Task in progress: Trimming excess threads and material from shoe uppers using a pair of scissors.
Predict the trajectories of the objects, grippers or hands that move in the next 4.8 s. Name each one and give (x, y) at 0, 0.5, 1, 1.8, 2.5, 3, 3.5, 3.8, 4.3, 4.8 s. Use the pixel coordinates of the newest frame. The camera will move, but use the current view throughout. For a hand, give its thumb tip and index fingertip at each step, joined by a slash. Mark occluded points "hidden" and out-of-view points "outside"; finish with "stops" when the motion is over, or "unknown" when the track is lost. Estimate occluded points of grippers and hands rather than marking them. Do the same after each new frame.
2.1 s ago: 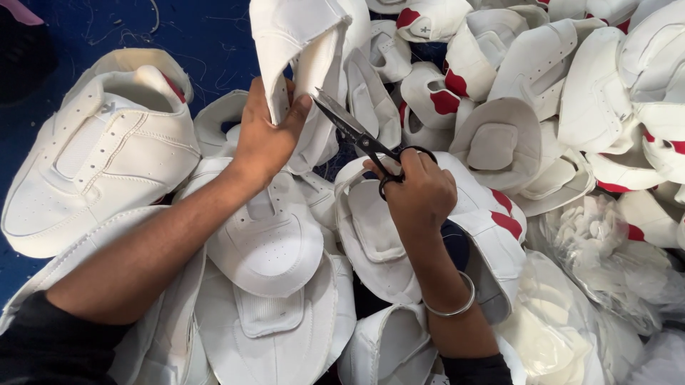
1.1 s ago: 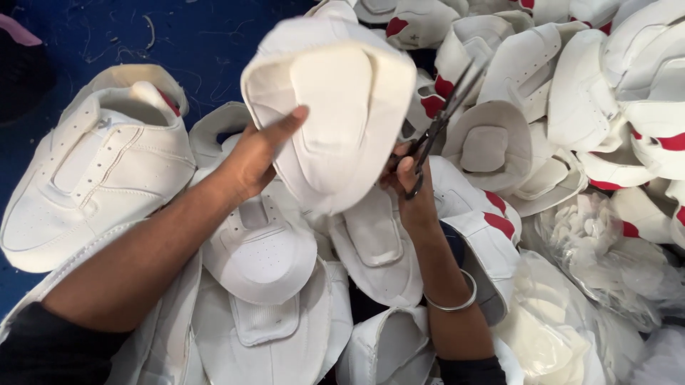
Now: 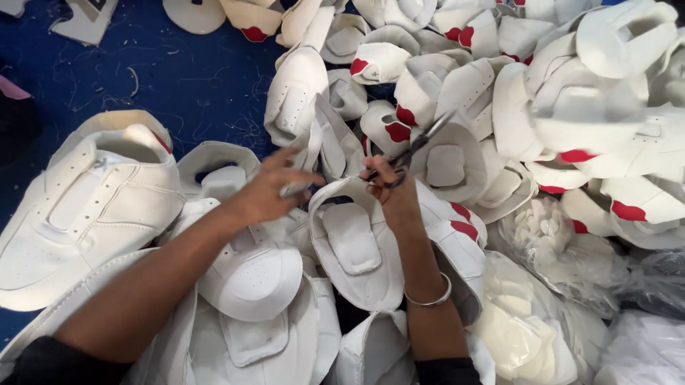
black-handled scissors: (407, 153) (406, 148) (369, 148) (423, 160) (364, 160) (350, 161) (321, 165) (322, 163) (316, 167) (343, 164)
white shoe upper with eyelets: (303, 150) (268, 133) (287, 151) (325, 141) (263, 95) (254, 88) (225, 73) (200, 69) (220, 73) (224, 73)
left hand: (305, 191)/(316, 170) (268, 140)/(271, 123) (237, 153)/(239, 123) (267, 139)/(264, 124) (254, 128)/(251, 114) (226, 106)/(239, 102) (204, 96)/(224, 95) (208, 99)/(201, 78) (219, 103)/(217, 85) (229, 105)/(220, 94)
right hand: (382, 159)/(376, 160) (372, 162)/(368, 165) (340, 177)/(337, 182) (381, 158)/(385, 153) (352, 172)/(351, 172) (326, 186)/(354, 184) (309, 202)/(343, 190) (312, 201)/(349, 191) (315, 203)/(349, 197) (337, 185)/(341, 195)

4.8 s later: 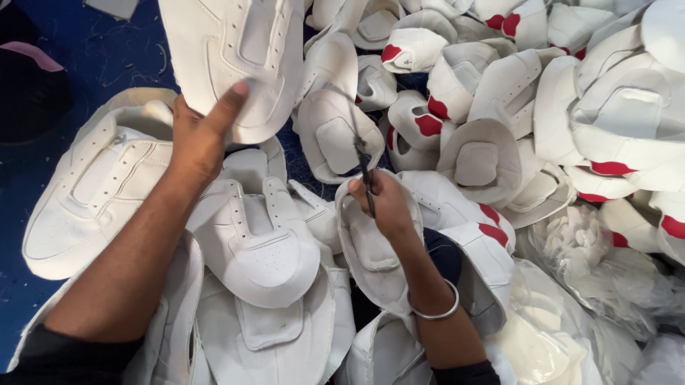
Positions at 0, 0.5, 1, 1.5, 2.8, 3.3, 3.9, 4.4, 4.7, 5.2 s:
black-handled scissors: (362, 158) (409, 158) (421, 151) (401, 139) (330, 171) (338, 167) (338, 167) (355, 151) (358, 147) (380, 149)
white shoe upper with eyelets: (238, 56) (346, 147) (345, 147) (314, 110) (292, 88) (266, 73) (265, 72) (291, 83) (310, 84) (292, 81)
left hand: (242, 90)/(236, 78) (323, 201)/(355, 179) (298, 141)/(275, 112) (288, 131)/(282, 130) (269, 112)/(256, 104) (249, 103)/(235, 92) (250, 102)/(234, 92) (268, 114)/(264, 102) (281, 120)/(279, 105) (266, 110)/(266, 97)
right hand: (354, 180)/(358, 190) (383, 187)/(353, 171) (375, 187)/(364, 170) (372, 169)/(368, 173) (337, 194)/(355, 197) (328, 198)/(366, 204) (330, 201)/(362, 205) (358, 183)/(355, 197) (382, 172)/(355, 203) (388, 177)/(366, 191)

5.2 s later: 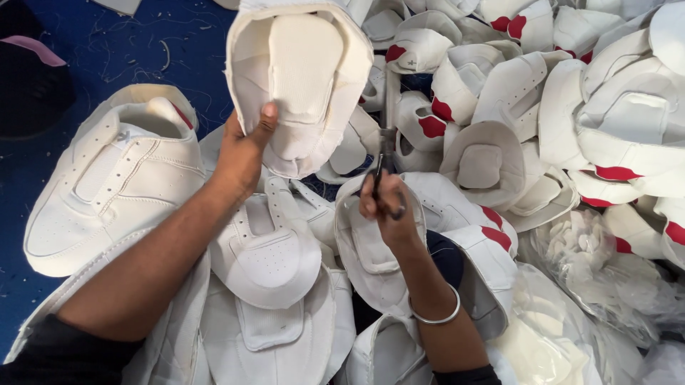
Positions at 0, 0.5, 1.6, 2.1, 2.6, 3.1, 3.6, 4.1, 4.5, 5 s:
black-handled scissors: (385, 150) (442, 153) (360, 160) (335, 164) (339, 164) (428, 135) (556, 192) (412, 159) (381, 153) (378, 157)
white shoe upper with eyelets: (300, 80) (338, 172) (264, 86) (283, 99) (283, 101) (311, 174) (572, 90) (545, 107) (502, 134) (502, 134)
left hand: (273, 108)/(273, 95) (288, 114)/(284, 89) (252, 93)/(262, 93) (270, 103)/(279, 106) (270, 102)/(279, 103) (275, 103)/(295, 109) (261, 107)/(274, 113) (296, 140)/(294, 134) (303, 150)/(302, 140) (231, 145)/(222, 96)
right hand: (393, 178)/(370, 191) (404, 172)/(387, 152) (351, 185)/(373, 191) (334, 193)/(361, 197) (336, 190)/(362, 197) (410, 171)/(379, 172) (544, 160)/(540, 153) (399, 168)/(403, 168) (375, 183)/(399, 180) (375, 187)/(399, 184)

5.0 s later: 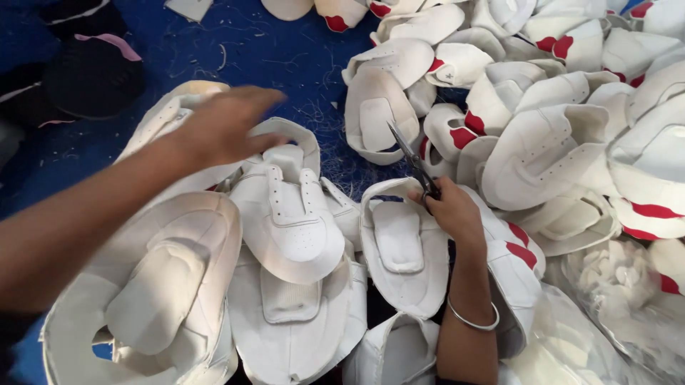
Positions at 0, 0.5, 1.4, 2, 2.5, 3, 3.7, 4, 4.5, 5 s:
black-handled scissors: (415, 166) (413, 166) (422, 171) (426, 166) (429, 170) (429, 173) (451, 145) (444, 114) (445, 126) (432, 123)
white shoe upper with stitched panels: (166, 123) (187, 138) (396, 13) (337, 105) (355, 99) stops
white shoe upper with red heel patch: hidden hidden hidden (259, 89) (272, 96) (272, 96) (272, 96) (272, 96) (272, 96) (279, 82)
stack of white shoe uppers: hidden hidden (199, 146) (182, 128) (158, 193) (129, 270) (169, 271) (178, 254) (191, 231) (191, 231)
left hand: (281, 139)/(280, 94) (195, 186)/(153, 159) (305, 23)/outside (234, 167)/(216, 118) unknown
right hand: (409, 195)/(434, 195) (406, 192)/(432, 198) (410, 193)/(434, 199) (417, 193)/(441, 202) (419, 194)/(442, 201) (421, 197)/(444, 203) (436, 175)/(455, 186) (431, 147)/(431, 153) (427, 142)/(419, 153) (417, 153)/(415, 154)

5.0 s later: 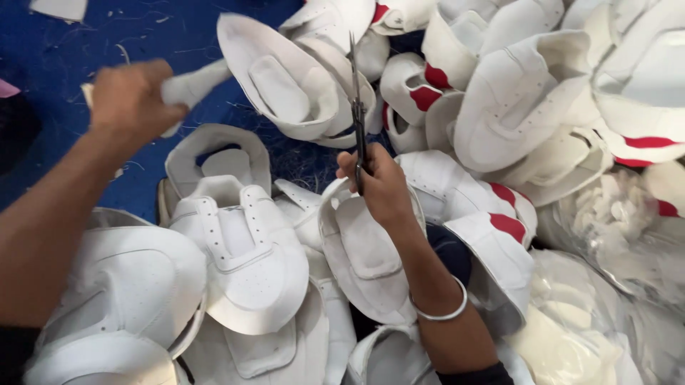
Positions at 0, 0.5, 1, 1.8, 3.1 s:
black-handled scissors: (359, 118) (447, 159) (591, 228) (489, 311) hidden
white shoe upper with red heel patch: (182, 91) (195, 118) (203, 121) (211, 113) (219, 114)
white shoe upper with red heel patch: (495, 259) (497, 260) (501, 262) (451, 317) (488, 292)
left hand: (184, 118)/(165, 93) (193, 136)/(161, 110) (193, 152)/(166, 124) (193, 161)/(175, 128) (197, 167)/(185, 138)
right hand: (349, 158)/(348, 160) (431, 194)/(471, 187) (512, 259)/(536, 260) (472, 350)/(494, 326) (505, 290)/(519, 282)

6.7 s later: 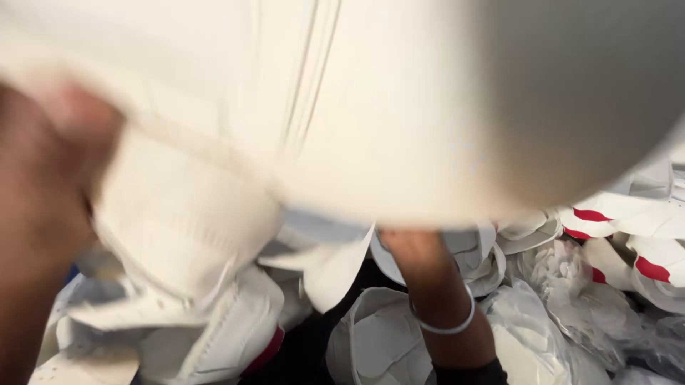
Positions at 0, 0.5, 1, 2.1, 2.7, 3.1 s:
black-handled scissors: hidden hidden (362, 156) (546, 275) (483, 228) (449, 326)
bunch of white shoe uppers: (289, 150) (263, 97) hidden hidden (246, 134) (231, 133)
white shoe upper with red heel patch: (454, 239) (454, 239) (454, 239) (454, 239) (436, 232) (445, 270)
right hand: (357, 171)/(363, 155) outside (361, 191)/(369, 187) (520, 279)/(519, 281) (467, 249)/(486, 251) (454, 336)/(481, 310)

